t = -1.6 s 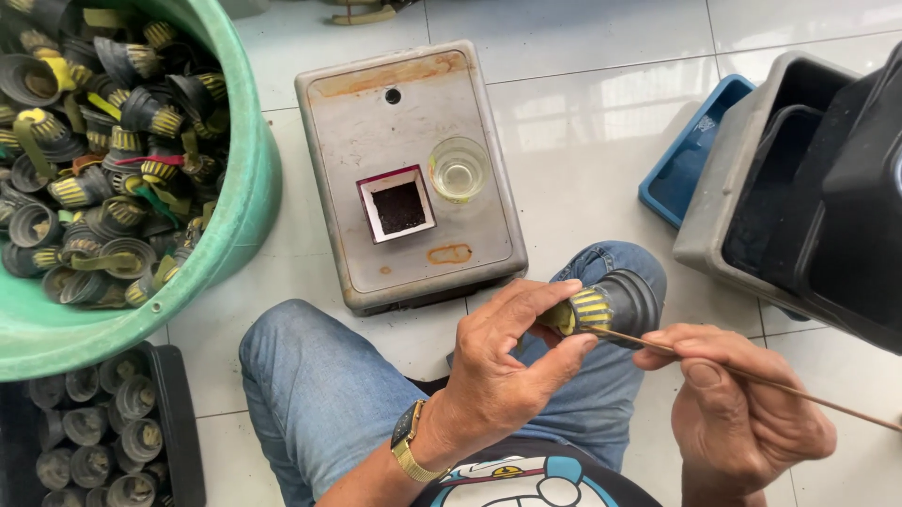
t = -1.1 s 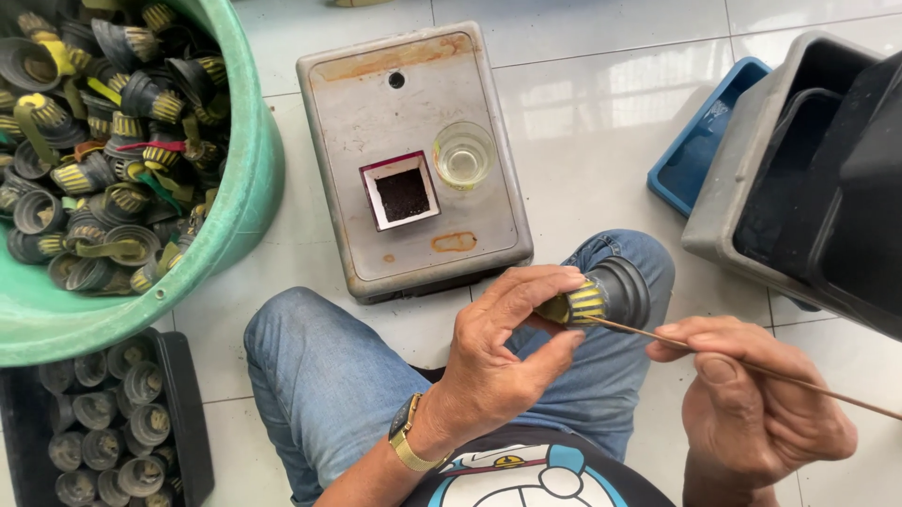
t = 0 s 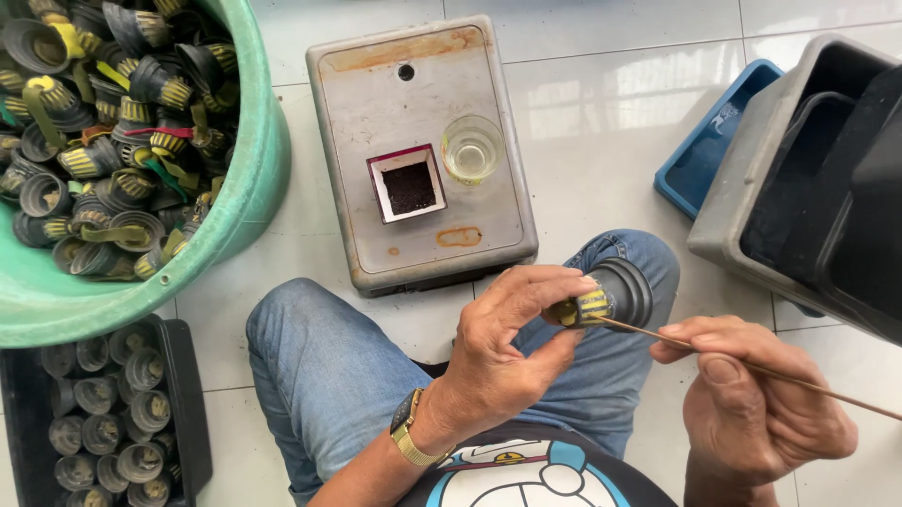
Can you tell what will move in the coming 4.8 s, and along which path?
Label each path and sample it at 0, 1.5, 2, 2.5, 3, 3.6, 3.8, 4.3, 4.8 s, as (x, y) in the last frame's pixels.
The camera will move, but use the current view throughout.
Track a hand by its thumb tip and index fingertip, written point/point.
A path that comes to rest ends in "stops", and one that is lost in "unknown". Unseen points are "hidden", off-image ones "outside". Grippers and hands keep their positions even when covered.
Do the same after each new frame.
dark gray net pot with yellow wick: (609, 297) (625, 301) (609, 302) (607, 304) (602, 301) (600, 297) (595, 297) (605, 303) (565, 290)
thin wooden skewer: (751, 368) (722, 380) (740, 374) (733, 375) (744, 371) (729, 400) (732, 389) (729, 371) (678, 386)
left hand: (575, 336)/(588, 283) (601, 342)/(601, 294) (588, 339)/(587, 288) (590, 339)/(589, 286) (576, 332)/(580, 281) (580, 329)/(578, 277) (576, 329)/(572, 278) (583, 337)/(584, 290) (537, 321)/(535, 273)
right hand: (722, 340)/(722, 323) (665, 342)/(667, 328) (710, 347)/(712, 333) (697, 348)/(697, 333) (718, 344)/(720, 331) (676, 346)/(688, 333) (699, 362)/(700, 350) (677, 337)/(676, 326) (616, 367)/(611, 352)

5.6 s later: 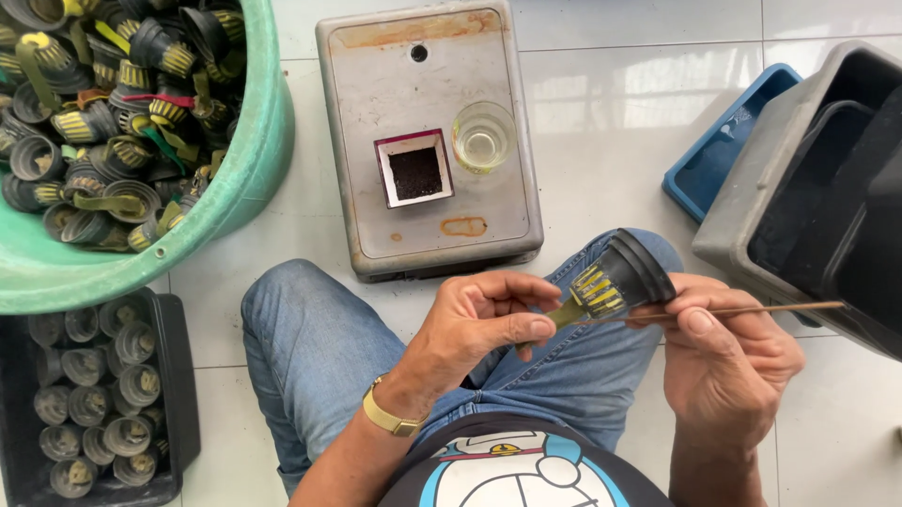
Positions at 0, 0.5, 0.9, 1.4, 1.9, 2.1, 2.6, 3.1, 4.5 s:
dark gray net pot with yellow wick: (619, 280) (585, 289) (580, 292) (544, 320) (506, 322) (517, 325) (530, 323) (535, 320) (559, 328)
thin wooden skewer: (730, 313) (704, 312) (698, 307) (681, 353) (661, 405) (662, 402) (640, 399) (627, 394) (653, 399)
left hand: (541, 321)/(551, 285) (548, 314)/(552, 314) (535, 317)/(541, 312) (509, 348)/(515, 342) (504, 354)/(518, 288) (518, 348)/(519, 285) (524, 343)/(531, 273) (513, 330)/(543, 270) (538, 333)/(568, 276)
right hand: (699, 313)/(676, 308) (650, 315)/(641, 307) (643, 312)/(636, 306) (577, 358)/(582, 348) (585, 379)/(584, 362) (613, 373)/(616, 356) (580, 359)/(588, 344) (557, 351)/(566, 333) (575, 341)/(587, 328)

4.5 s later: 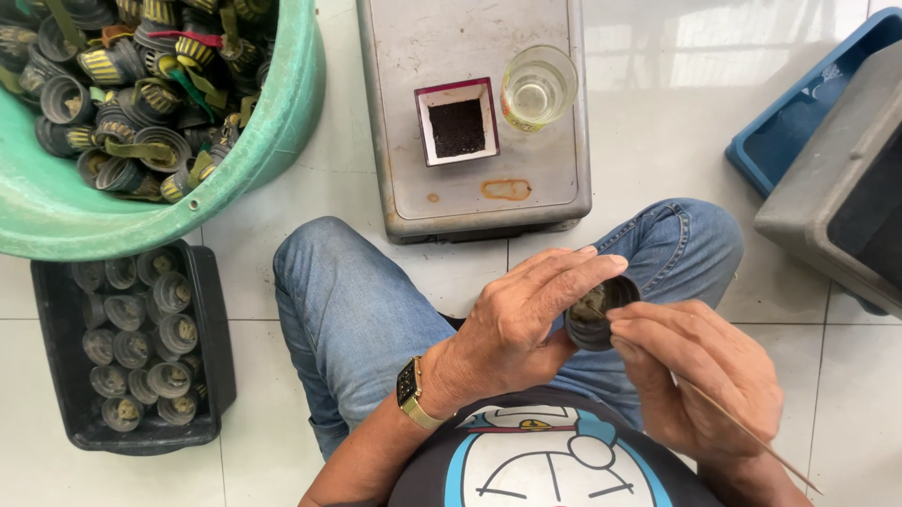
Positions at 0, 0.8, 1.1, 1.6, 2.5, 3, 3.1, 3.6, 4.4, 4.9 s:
thin wooden skewer: (705, 397) (722, 396) (706, 382) (728, 369) (726, 379) (733, 383) (723, 381) (746, 399) (743, 389) (718, 384)
left hand: (573, 314)/(614, 256) (574, 310)/(615, 256) (569, 312)/(622, 258) (593, 322)/(613, 252) (587, 318)/(616, 253) (583, 318)/(619, 253) (586, 319)/(620, 254) (577, 314)/(619, 255) (570, 315)/(613, 255) (569, 312)/(615, 255)
right hand: (617, 328)/(632, 315) (624, 324)/(643, 312) (616, 318)/(632, 307) (634, 311)/(652, 302) (623, 320)/(642, 309) (629, 317)/(649, 308) (630, 318)/(650, 308) (638, 327)/(658, 315) (632, 319)/(652, 308) (624, 322)/(644, 309)

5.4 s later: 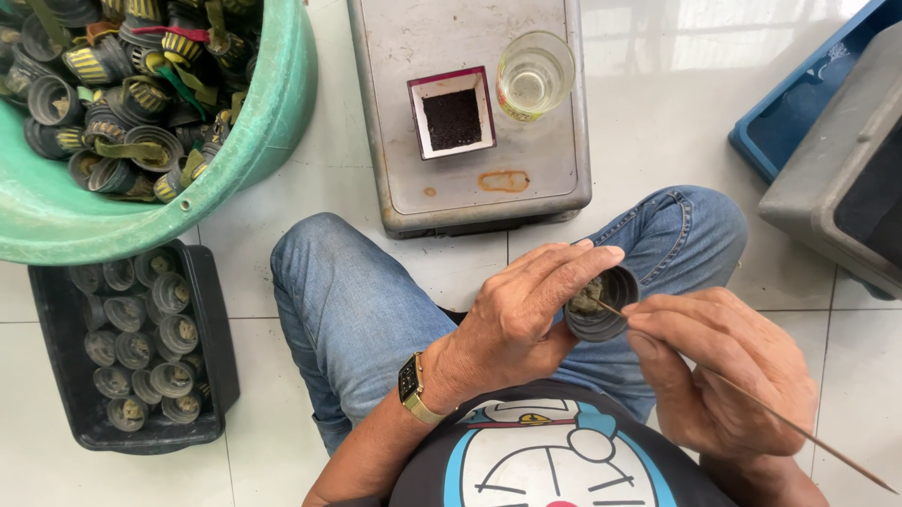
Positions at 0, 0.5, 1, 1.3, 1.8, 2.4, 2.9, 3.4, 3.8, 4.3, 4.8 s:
dark gray net pot with yellow wick: (599, 303) (597, 304) (437, 146) (475, 90) (429, 105) (421, 103) (410, 97) (417, 113) (422, 129) (423, 130) (410, 123)
thin wooden skewer: (738, 389) (721, 387) (706, 225) (669, 73) (592, 16) (621, 8) outside (576, 76) (611, 13) (602, 41) (590, 77)
clear drinking glass with printed label: (533, 76) (533, 76) (533, 76) (533, 76) (533, 76) (533, 76) (533, 76) (550, 95) (556, 43) stops
left hand: (574, 309)/(611, 248) (570, 314)/(611, 249) (476, 190)/(431, 110) (470, 137)/(462, 60) (425, 136)/(421, 87) (423, 136)/(415, 84) (411, 138)/(404, 90) (413, 153)/(410, 96) (412, 165)/(415, 110) (407, 162)/(420, 116) (397, 150)/(402, 105)
right hand: (625, 315)/(647, 304) (626, 315)/(639, 305) (697, 216)/(705, 192) (635, 84)/(635, 69) (566, 31)/(567, 16) outside outside (577, 79)/(579, 75) (596, 15)/(599, 17) outside (574, 80)/(547, 80)

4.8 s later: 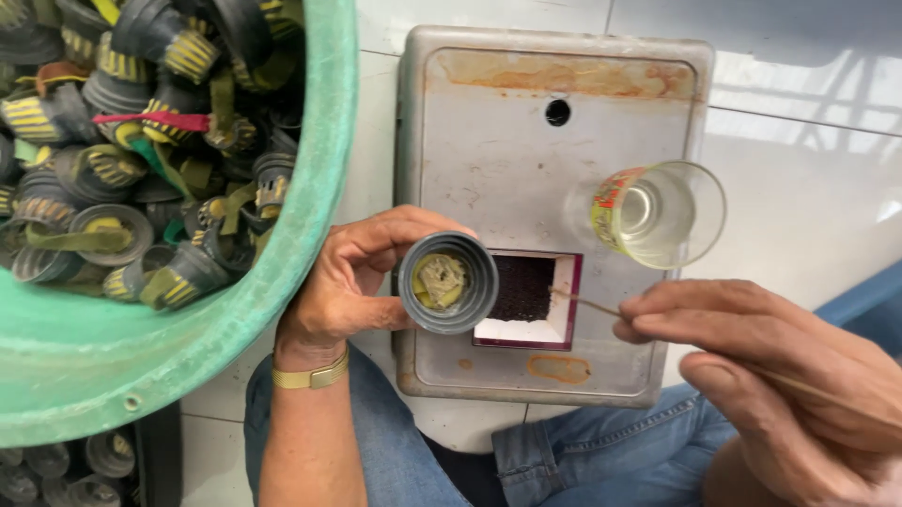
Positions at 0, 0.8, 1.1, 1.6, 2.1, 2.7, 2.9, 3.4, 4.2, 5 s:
dark gray net pot with yellow wick: (447, 282) (435, 245) (438, 243) (445, 268) (456, 371) (443, 314) (451, 303) (456, 300) (446, 319) outside
thin wooden skewer: (733, 359) (586, 292) (585, 289) (672, 288) (678, 333) (682, 292) (679, 283) (644, 319) (689, 306) outside
left hand: (423, 320)/(439, 248) (405, 293)/(425, 231) (410, 292)/(429, 228) (431, 335)/(444, 255) (446, 432)/(439, 312) (424, 362)/(451, 282) (427, 345)/(447, 266) (431, 343)/(455, 265) (423, 373)/(450, 279) outside
right hand: (706, 346)/(660, 317) (561, 303)/(546, 273) (566, 301)/(545, 270) (699, 285)/(683, 274) (710, 326)/(679, 326) (720, 274)/(695, 283) (705, 272)/(681, 279) (621, 301)/(623, 296) (713, 308)/(696, 306) outside

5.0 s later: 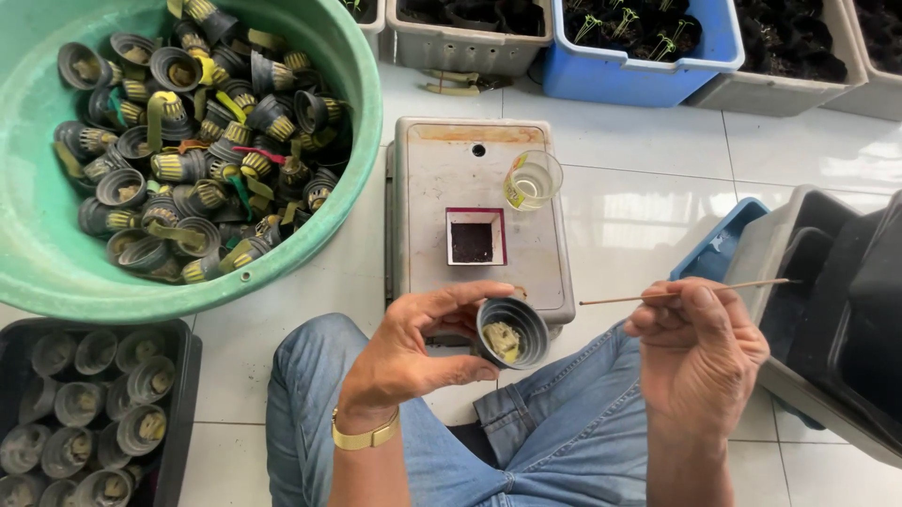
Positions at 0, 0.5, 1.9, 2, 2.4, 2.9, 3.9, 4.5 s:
dark gray net pot with yellow wick: (509, 334) (511, 337) (402, 267) (401, 267) (401, 268) (470, 283) (584, 352) (575, 344)
thin wooden skewer: (682, 293) (661, 311) (528, 239) (525, 237) (522, 236) (610, 263) (724, 397) (686, 404)
left hand: (498, 382)/(507, 289) (497, 374)/(503, 289) (400, 301)/(393, 239) (398, 301)/(393, 239) (397, 302)/(392, 241) (468, 325)/(461, 252) (566, 387)/(581, 324) (556, 380)/(575, 318)
right hand: (701, 289)/(675, 295) (674, 305)/(647, 308) (513, 237)/(515, 235) (510, 236)/(513, 233) (507, 235)/(511, 233) (629, 255)/(616, 262) (698, 372)/(693, 358) (656, 372)/(662, 358)

